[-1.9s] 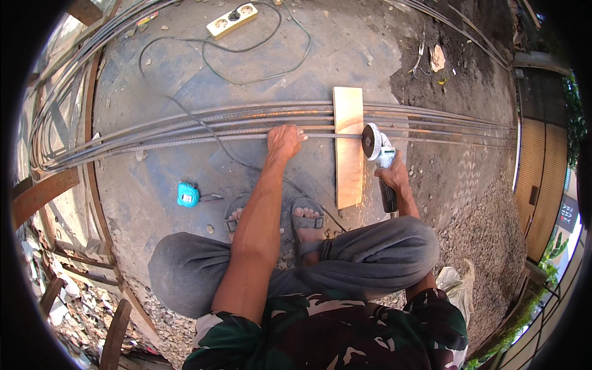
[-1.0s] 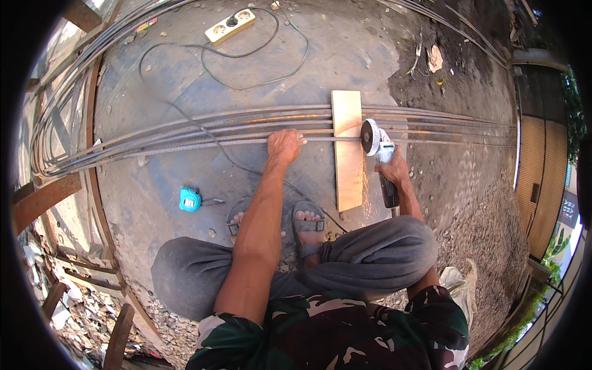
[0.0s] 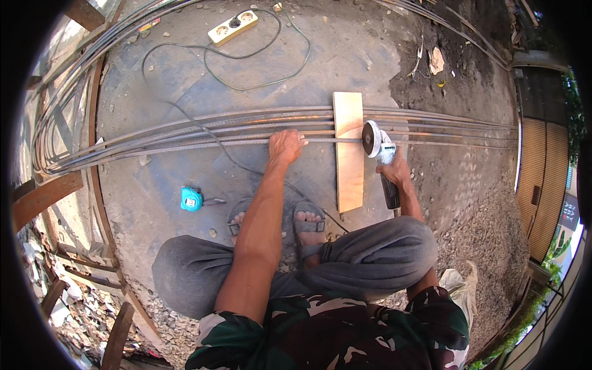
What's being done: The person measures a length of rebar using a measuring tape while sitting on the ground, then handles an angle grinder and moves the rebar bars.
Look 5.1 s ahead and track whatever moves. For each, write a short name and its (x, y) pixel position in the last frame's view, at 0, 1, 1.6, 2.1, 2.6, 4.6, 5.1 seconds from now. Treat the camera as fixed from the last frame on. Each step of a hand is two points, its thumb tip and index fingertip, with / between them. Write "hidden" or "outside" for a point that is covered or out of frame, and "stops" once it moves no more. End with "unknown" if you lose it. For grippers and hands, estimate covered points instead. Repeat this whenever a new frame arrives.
white and black angle grinder: (385, 154) (391, 166) (398, 168) (383, 166) (394, 169) (380, 225) (376, 225)
long steel rebar rod: (261, 142) (265, 140) (262, 143) (259, 144) (252, 144) (235, 148) (241, 148)
left hand: (308, 142)/(296, 139) (307, 141)/(298, 139) (301, 145)/(295, 141) (300, 146)/(295, 141) (296, 146)/(290, 141) (283, 150)/(280, 139) (286, 153)/(283, 141)
right hand: (379, 169)/(396, 151) (384, 179)/(401, 162) (386, 177)/(403, 170) (375, 178)/(395, 167) (385, 178)/(396, 174) (379, 219)/(375, 219) (374, 222)/(373, 233)

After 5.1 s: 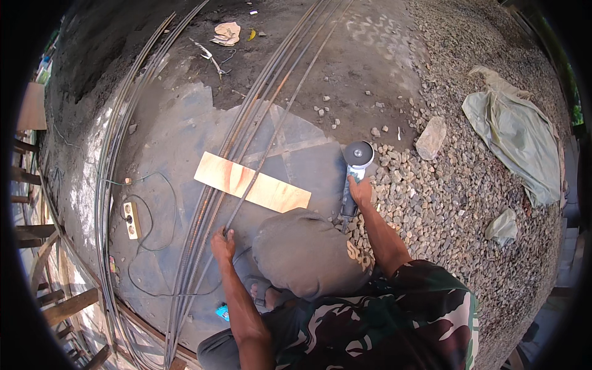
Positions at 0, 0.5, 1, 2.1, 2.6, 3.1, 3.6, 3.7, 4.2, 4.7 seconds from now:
long steel rebar rod: (212, 260) (216, 254) (216, 253) (203, 268) (221, 251) (190, 246) (204, 245) (207, 246) (209, 239) (151, 269)
left hand: (231, 232)/(223, 228) (236, 226)/(229, 227) (243, 218)/(232, 230) (186, 218)/(176, 219) (241, 221)/(235, 224) (208, 210)/(201, 214) (214, 208)/(201, 203) (223, 211)/(211, 207) (229, 211)/(221, 210) (169, 206)/(157, 230)

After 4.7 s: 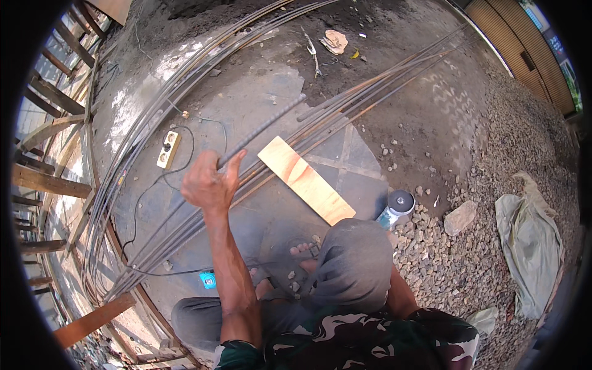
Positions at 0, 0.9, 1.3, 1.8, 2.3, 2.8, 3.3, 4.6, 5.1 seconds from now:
turquoise tape measure: (208, 279) (208, 279) (208, 279) (213, 277) (200, 330) outside hidden outside hidden
long steel rebar rod: (185, 200) (232, 218) (237, 227) stops
left hand: (240, 154)/(216, 168) (279, 197)/(269, 192) (206, 192)/(198, 188) (227, 279)/(204, 272) (196, 322)/(200, 317) outside unknown

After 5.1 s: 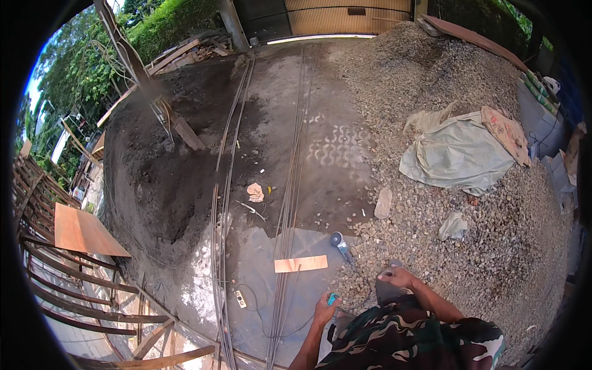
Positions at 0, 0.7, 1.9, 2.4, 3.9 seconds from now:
turquoise tape measure: (332, 299) (403, 201) (337, 103) (319, 63) (324, 30)
left hand: (340, 299)/(332, 291) (412, 204)/(396, 198) (338, 95)/(339, 98) (320, 64)/(321, 67) (320, 26)/(321, 28)
right hand: (380, 276)/(381, 274) (403, 192)/(401, 199) (391, 51)/(390, 54) (332, 42)/(331, 45) (319, 24)/(320, 26)

